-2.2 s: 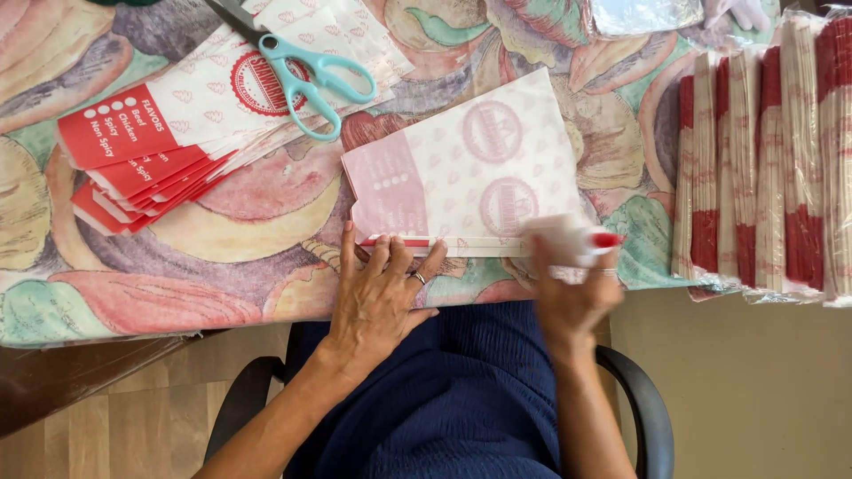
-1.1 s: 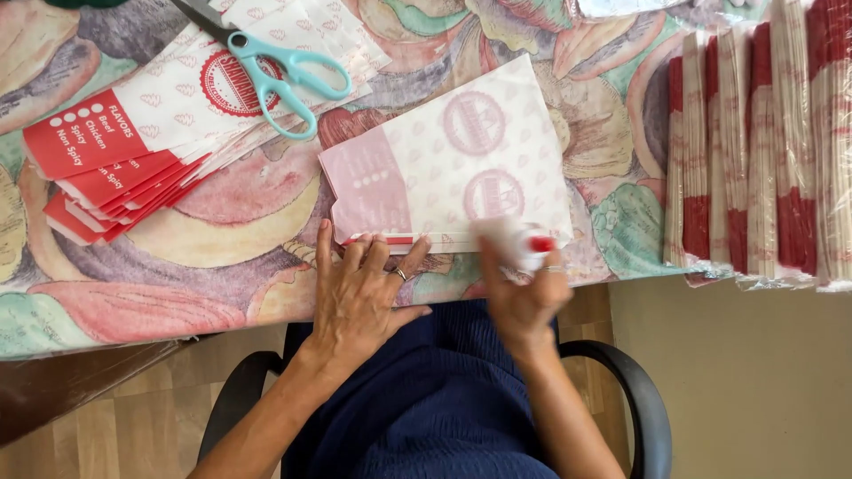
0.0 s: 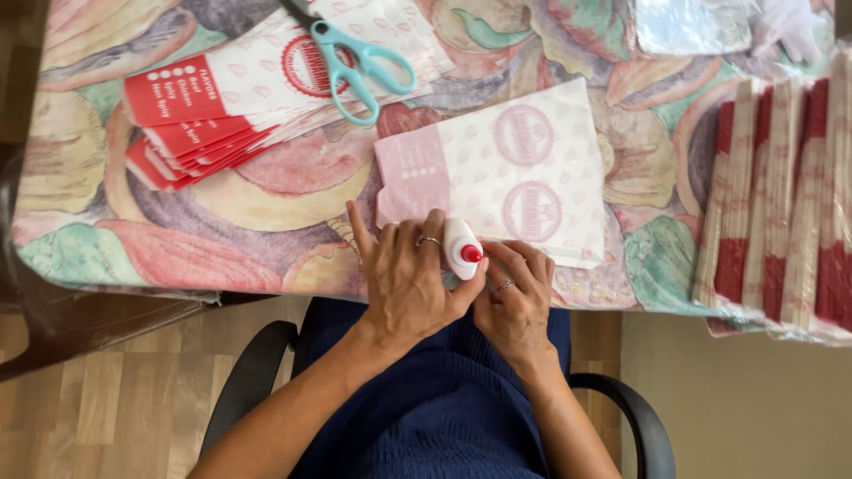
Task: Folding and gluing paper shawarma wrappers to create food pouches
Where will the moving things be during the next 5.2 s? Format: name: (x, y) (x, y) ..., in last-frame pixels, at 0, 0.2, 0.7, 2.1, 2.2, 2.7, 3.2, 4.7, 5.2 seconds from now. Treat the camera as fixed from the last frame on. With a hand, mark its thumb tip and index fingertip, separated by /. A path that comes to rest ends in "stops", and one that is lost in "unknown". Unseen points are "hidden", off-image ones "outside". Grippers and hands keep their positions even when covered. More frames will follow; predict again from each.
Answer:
white glue bottle with red cap: (462, 249) (462, 248) (266, 216) (240, 173) stops
left hand: (484, 252)/(442, 211) (474, 239)/(445, 213) (301, 207)/(259, 191) (459, 262)/(459, 242) (462, 261)/(458, 241) (473, 253)/(459, 210) (472, 256)/(455, 215) (431, 193)/(429, 186) (472, 243)/(471, 221)
right hand: (475, 262)/(477, 250) (477, 263)/(474, 253) (476, 257)/(474, 241) (482, 232)/(480, 239) (478, 224)/(479, 233) (481, 138)/(484, 141) (473, 101)/(472, 101) (476, 105)/(477, 102) (478, 153)/(483, 167)

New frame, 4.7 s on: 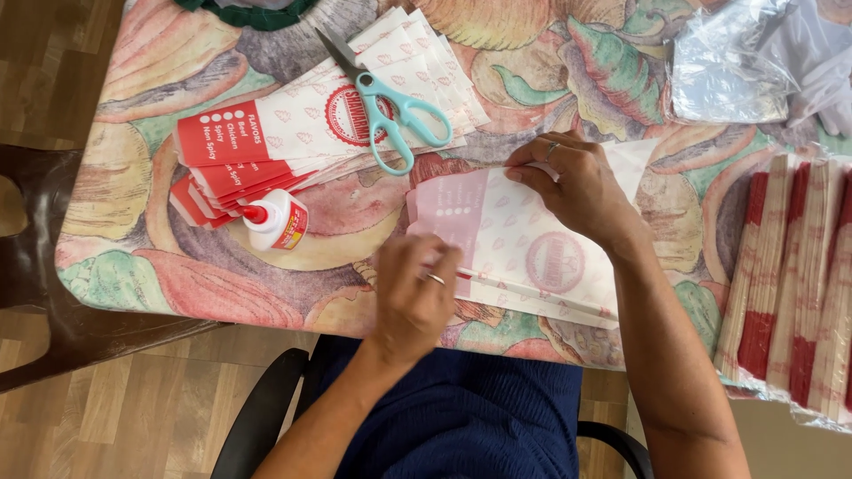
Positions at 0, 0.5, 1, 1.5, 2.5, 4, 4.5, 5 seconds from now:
red and white paper shawarma wrapper: (524, 226) (514, 250) (526, 261) (529, 268) (527, 263) (522, 263) (523, 263) (522, 254)
left hand: (459, 252)/(458, 247) (494, 302)/(495, 280) (480, 308)/(489, 289) (476, 305)/(487, 289) (458, 273)/(455, 275) (466, 276)/(463, 272) (485, 288)/(488, 279) (482, 367)/(503, 278)
right hand: (510, 169)/(510, 166) (508, 217)/(511, 230) (500, 277)/(496, 279) (500, 284)/(495, 286) (554, 301)/(547, 303) (590, 321)/(586, 322) (578, 323)/(575, 312) (552, 300)/(568, 297)

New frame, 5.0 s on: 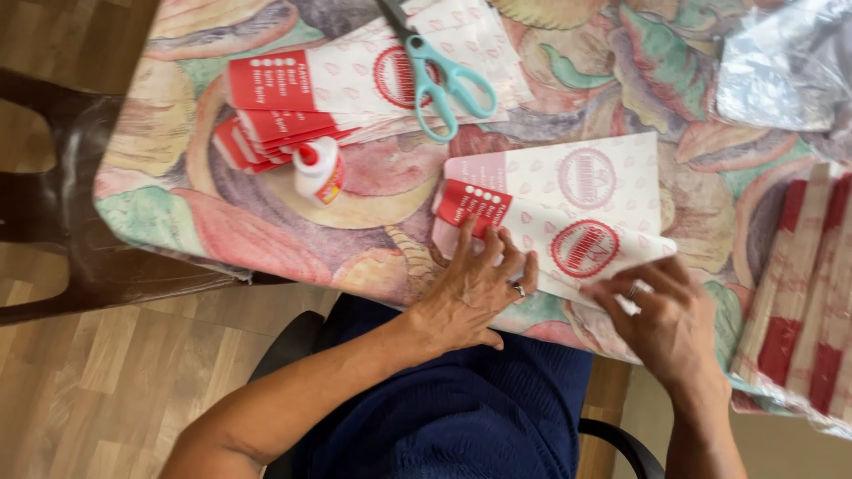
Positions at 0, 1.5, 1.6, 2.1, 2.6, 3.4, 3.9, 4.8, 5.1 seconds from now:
white glue bottle with red cap: (319, 170) (519, 183) (577, 198) (538, 193) (691, 236) (668, 222) (590, 192) (763, 198) (763, 198)
left hand: (500, 347)/(534, 258) (491, 323)/(534, 261) (492, 324)/(535, 261) (500, 323)/(531, 268) (496, 323)/(538, 262) (497, 323)/(539, 262) (496, 330)/(535, 264) (502, 231)/(536, 242) (519, 230)/(514, 233)
right hand: (582, 285)/(598, 283) (504, 211)/(520, 185) (556, 225)/(581, 201) (506, 210)/(532, 190) (650, 239)/(690, 223) (620, 236)/(653, 215) (561, 222)/(590, 200) (709, 224)/(781, 216) (726, 266)/(735, 252)

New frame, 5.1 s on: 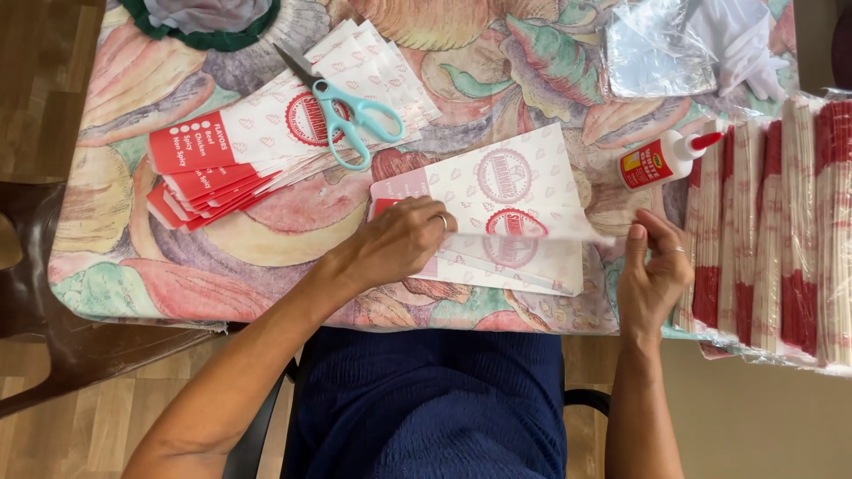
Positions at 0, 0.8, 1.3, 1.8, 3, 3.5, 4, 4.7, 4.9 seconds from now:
red and white paper shawarma wrapper: (490, 230) (490, 239) (418, 209) (296, 228) (227, 150) stops
red and white paper shawarma wrapper: (482, 184) (482, 184) (482, 184) (482, 184) (471, 214) (476, 210) stops
left hand: (447, 230)/(446, 234) (438, 270)/(433, 239) (343, 252)/(351, 240) (253, 274)/(230, 252) (373, 269)/(378, 251) (394, 277)/(379, 209) (398, 279)/(389, 222) (401, 272)/(388, 239) (403, 273)/(388, 239)
right hand: (639, 226)/(643, 212) (585, 223)/(583, 208) (587, 220)/(564, 201) (535, 249)/(546, 232) (533, 272)/(545, 248) (545, 301)/(571, 235) (513, 294)/(520, 267) (502, 280)/(498, 277) (501, 277)/(498, 275)

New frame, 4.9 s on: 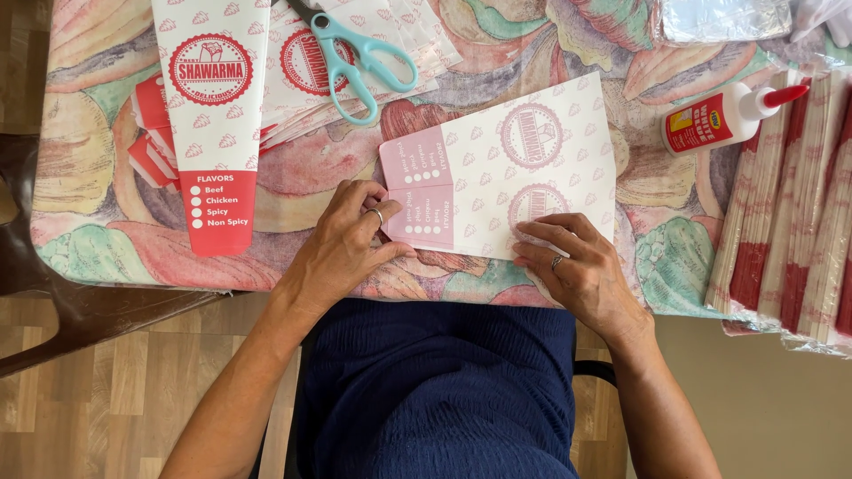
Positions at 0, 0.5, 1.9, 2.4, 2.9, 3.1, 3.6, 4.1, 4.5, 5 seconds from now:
left hand: (412, 244)/(396, 207) (414, 246)/(398, 207) (432, 247)/(417, 221) (433, 236)/(418, 221) (424, 239)/(415, 236) (426, 235)/(418, 234) (421, 243)/(415, 236) (425, 239)/(418, 232) (422, 235)/(413, 229) (416, 239)/(407, 236)
right hand: (520, 251)/(518, 250) (520, 250)/(517, 249) (521, 253)/(519, 250) (517, 254)/(516, 248) (516, 250)/(516, 247) (495, 257)/(500, 247) (491, 252)/(496, 242) (495, 244)/(497, 240) (491, 244)/(491, 245) (464, 247)/(463, 249)

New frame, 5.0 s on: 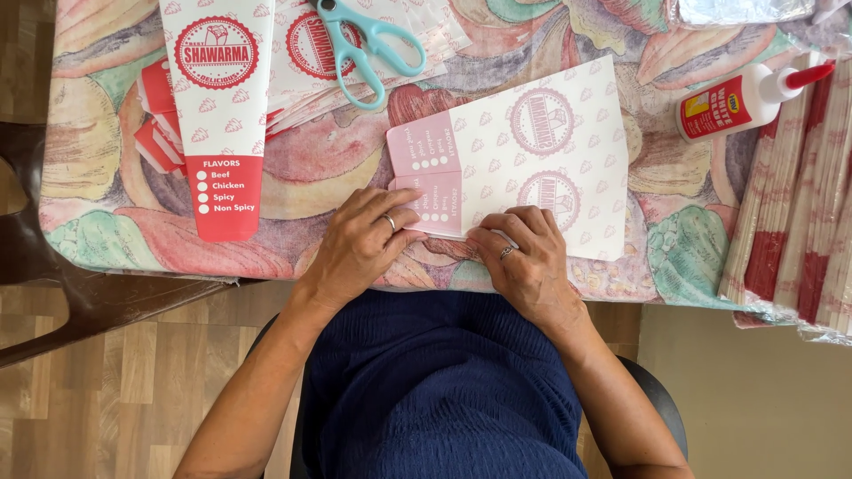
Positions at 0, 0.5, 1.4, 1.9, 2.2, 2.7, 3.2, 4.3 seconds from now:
left hand: (424, 226)/(415, 223) (415, 216)/(403, 219) (410, 204)/(399, 208) (425, 249)/(439, 225) (454, 264)/(460, 221) (483, 300)/(487, 226) (490, 314)/(523, 226) (474, 313)/(528, 226)
right hand: (472, 235)/(472, 237) (473, 225)/(475, 230) (477, 223)/(478, 219) (498, 223)/(498, 223) (514, 225)/(516, 229) (511, 229)/(520, 228) (548, 234)/(552, 232) (581, 242)/(593, 239)

